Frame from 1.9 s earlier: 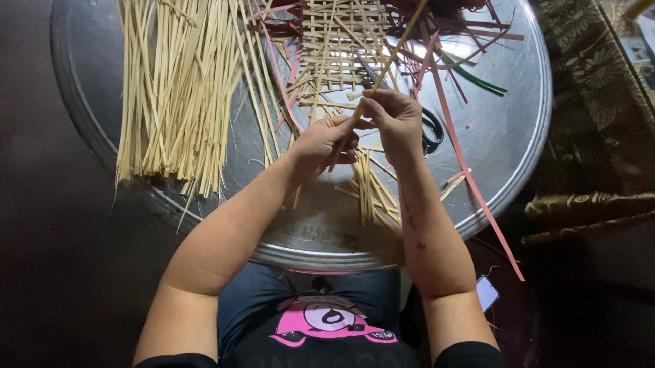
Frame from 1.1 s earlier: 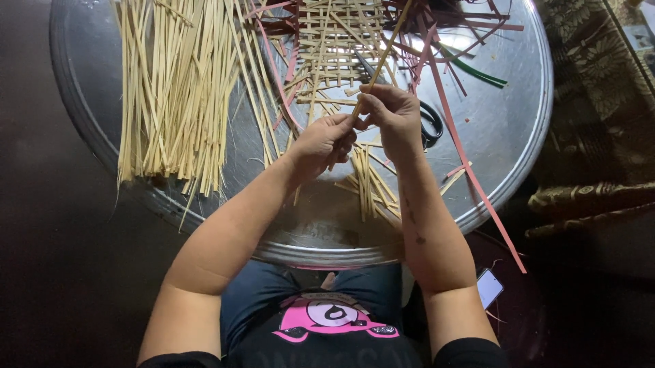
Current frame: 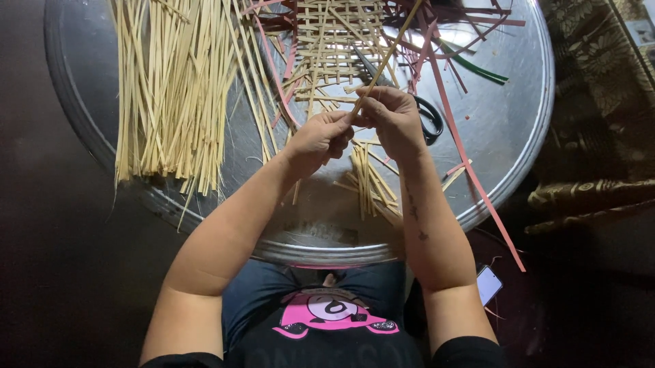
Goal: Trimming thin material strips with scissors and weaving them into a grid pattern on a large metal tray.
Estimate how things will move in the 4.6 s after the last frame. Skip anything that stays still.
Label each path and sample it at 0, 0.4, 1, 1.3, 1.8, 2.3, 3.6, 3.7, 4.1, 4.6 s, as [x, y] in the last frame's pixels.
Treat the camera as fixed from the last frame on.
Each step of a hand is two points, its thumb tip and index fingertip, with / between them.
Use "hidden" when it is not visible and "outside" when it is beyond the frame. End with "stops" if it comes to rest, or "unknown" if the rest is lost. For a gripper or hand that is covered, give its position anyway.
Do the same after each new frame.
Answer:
black-handled scissors: [399, 95] [399, 95] [391, 96] [390, 95] [366, 107] [351, 107] [359, 109] [358, 110] [359, 111] [396, 96]
bunch of short bamboo strips: [344, 129] [345, 128] [313, 113] [300, 93] [264, 69] [286, 76] [303, 84] [303, 82] [303, 83] [293, 75]
long bamboo strip: [386, 59] [385, 59] [325, 55] [319, 43] [278, 23] [330, 26] [361, 37] [360, 36] [361, 37] hidden
left hand: [357, 111]/[361, 125] [352, 109]/[352, 128] [322, 85]/[333, 97] [307, 75]/[318, 84] [270, 63]/[281, 63] [296, 72]/[302, 74] [311, 81]/[314, 81] [310, 81]/[312, 82] [311, 82]/[313, 82] [299, 75]/[307, 80]
right hand: [361, 100]/[357, 88] [360, 101]/[357, 93] [404, 113]/[413, 101] [409, 128]/[418, 102] [356, 124]/[354, 119] [348, 138]/[348, 120] [348, 138]/[358, 130] [347, 138]/[358, 133] [353, 144]/[361, 132] [371, 109]/[384, 102]

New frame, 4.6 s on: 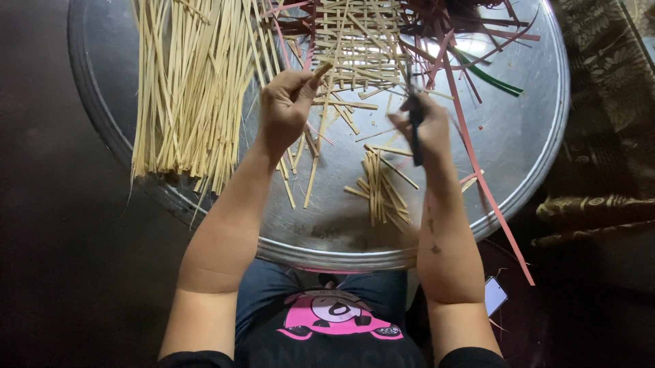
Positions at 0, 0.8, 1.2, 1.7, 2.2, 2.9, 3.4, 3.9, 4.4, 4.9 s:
black-handled scissors: [412, 104] [479, 82] [474, 84] [471, 84] [466, 87] [467, 93] stops
bunch of short bamboo strips: [311, 80] hidden hidden hidden [345, 102] [359, 124] [357, 123] [361, 133] stops
medium-length bamboo strip: hidden hidden hidden hidden hidden [403, 106] [420, 96] [396, 99] stops
left hand: [317, 80]/[324, 85] [377, 85]/[379, 95] [372, 83]/[371, 94] [377, 93]/[375, 106] [357, 91]/[359, 94] [372, 114]/[373, 117] [373, 113]/[374, 114] [375, 117]/[375, 119] [377, 118]/[377, 119] [381, 120]/[380, 121]
right hand: [386, 116]/[399, 109] [456, 106]/[470, 100] [454, 107]/[468, 101] [451, 107]/[464, 105] [450, 114]/[468, 111] [402, 94]/[400, 92] [409, 100]/[410, 92] [381, 109]/[386, 101] [377, 110]/[386, 95] [390, 107]/[390, 91]

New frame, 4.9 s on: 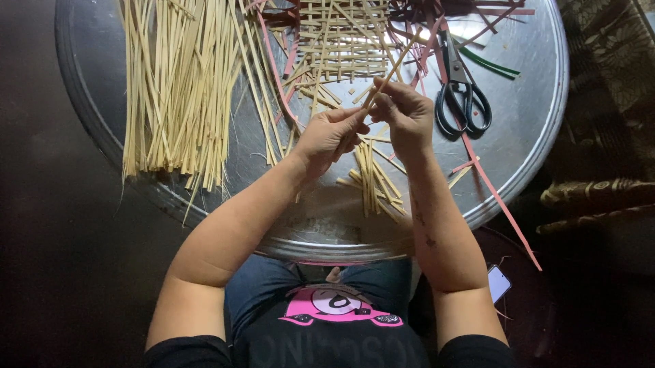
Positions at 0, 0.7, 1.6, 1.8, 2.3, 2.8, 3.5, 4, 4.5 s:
black-handled scissors: [456, 79] [456, 79] [456, 79] [456, 79] [456, 79] [456, 79] [456, 79] [280, 4] outside
bunch of short bamboo strips: [354, 123] [355, 126] [356, 124] [356, 124] [356, 125] [363, 124] [345, 120] [170, 109] [200, 86]
medium-length bamboo strip: [382, 86] [382, 85] [383, 83] [384, 84] [384, 89] [386, 89] [364, 99] [174, 90] [212, 65]
left hand: [369, 110]/[370, 111] [367, 110]/[370, 113] [365, 110]/[368, 109] [366, 111]/[370, 112] [368, 114]/[371, 112] [371, 120]/[372, 117] [354, 115]/[358, 111] [177, 109]/[174, 103] [136, 133]/[118, 111]
right hand: [378, 95]/[377, 79] [373, 92]/[376, 82] [373, 93]/[376, 80] [380, 90]/[378, 82] [376, 91]/[383, 88] [378, 97]/[382, 93] [419, 80]/[426, 74] [292, 45]/[293, 25] [171, 30]/outside

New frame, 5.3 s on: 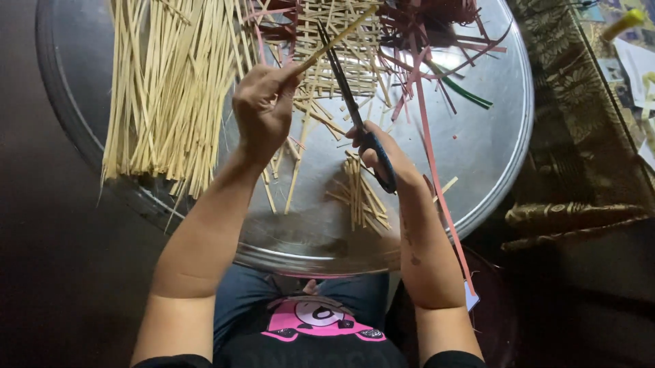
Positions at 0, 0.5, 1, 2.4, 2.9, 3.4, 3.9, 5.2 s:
black-handled scissors: [356, 118] [381, 116] [365, 119] [369, 125] [411, 104] [446, 109] [425, 109] [420, 106]
bunch of short bamboo strips: [295, 72] [286, 66] [321, 87] [327, 90] [324, 90] [368, 167] [368, 185] [368, 185]
medium-length bamboo strip: [327, 47] [307, 37] [357, 68] [363, 72] hidden hidden hidden hidden
long thin bamboo strip: hidden hidden hidden hidden [334, 145] [334, 145] [334, 145] [307, 100]
left hand: [294, 76]/[297, 67] [296, 68]/[292, 58] [322, 88]/[325, 83] [325, 90]/[328, 88] [326, 92]/[334, 93] [376, 156]/[372, 151] [363, 144]/[363, 147] [324, 128]/[318, 134]
right hand: [370, 153]/[348, 138] [399, 154]/[364, 132] [382, 162]/[354, 139] [357, 160]/[364, 148] [381, 130]/[395, 131] [417, 115]/[430, 123] [415, 136]/[433, 127] [360, 166]/[373, 164]

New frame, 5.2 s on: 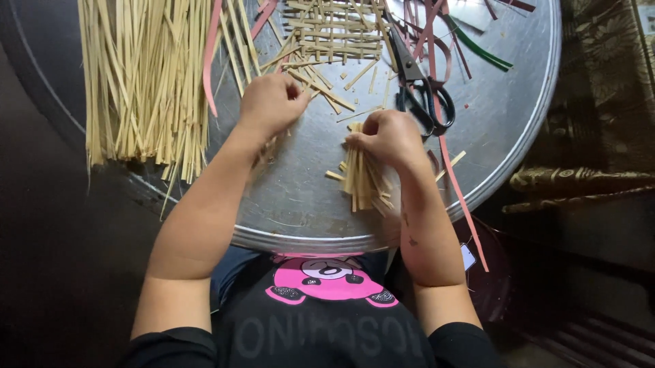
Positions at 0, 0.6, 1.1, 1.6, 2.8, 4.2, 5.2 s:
long thin bamboo strip: [280, 74] [308, 77] [329, 85] [389, 86] [377, 83] [404, 83] [420, 77]
short bamboo strip: [356, 153] [361, 137] [330, 158] [367, 126] [363, 120] [368, 122] [357, 119]
left hand: [309, 96]/[302, 103] [314, 72]/[316, 69] [336, 92]/[335, 84] [363, 131]/[374, 136] [357, 125]/[366, 122] [360, 136]/[373, 122] [357, 124]/[368, 118]
right hand: [348, 140]/[362, 137] [364, 112]/[362, 108] [330, 130]/[335, 126] [385, 96]/[390, 92] [377, 98]/[383, 92] [386, 99]/[385, 90] [364, 109]/[367, 102]

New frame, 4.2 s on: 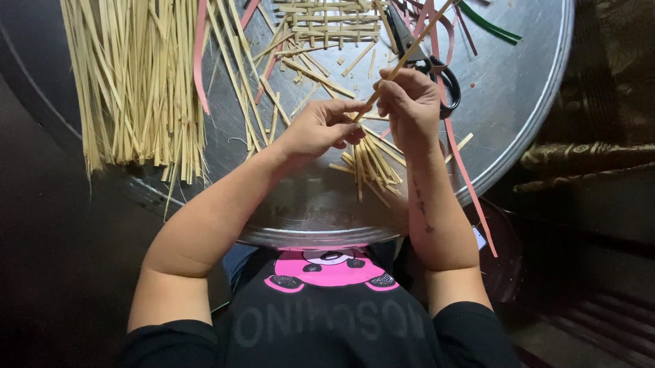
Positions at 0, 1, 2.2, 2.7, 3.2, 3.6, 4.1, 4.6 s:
black-handled scissors: [417, 58] [417, 58] [412, 58] [394, 51] [343, 89] [347, 90] [344, 92] [346, 102]
long thin bamboo strip: [399, 65] [416, 59] [336, 42] [255, 14] outside outside outside outside
short bamboo strip: [365, 108] [354, 106] [313, 73] [255, 36] [248, 27] [291, 55] [296, 62] [302, 69]
left hand: [358, 124]/[371, 108] [354, 111]/[365, 105] [318, 73]/[325, 70] [259, 36]/[266, 33] [248, 35]/[257, 33] [291, 63]/[297, 58] [297, 70]/[306, 66] [300, 76]/[309, 72]
right hand: [383, 83]/[382, 73] [361, 95]/[364, 88] [417, 90]/[434, 72] [375, 90]/[406, 76] [361, 143]/[342, 109] [373, 152]/[349, 107] [368, 150]/[346, 109] [344, 152]/[348, 134]

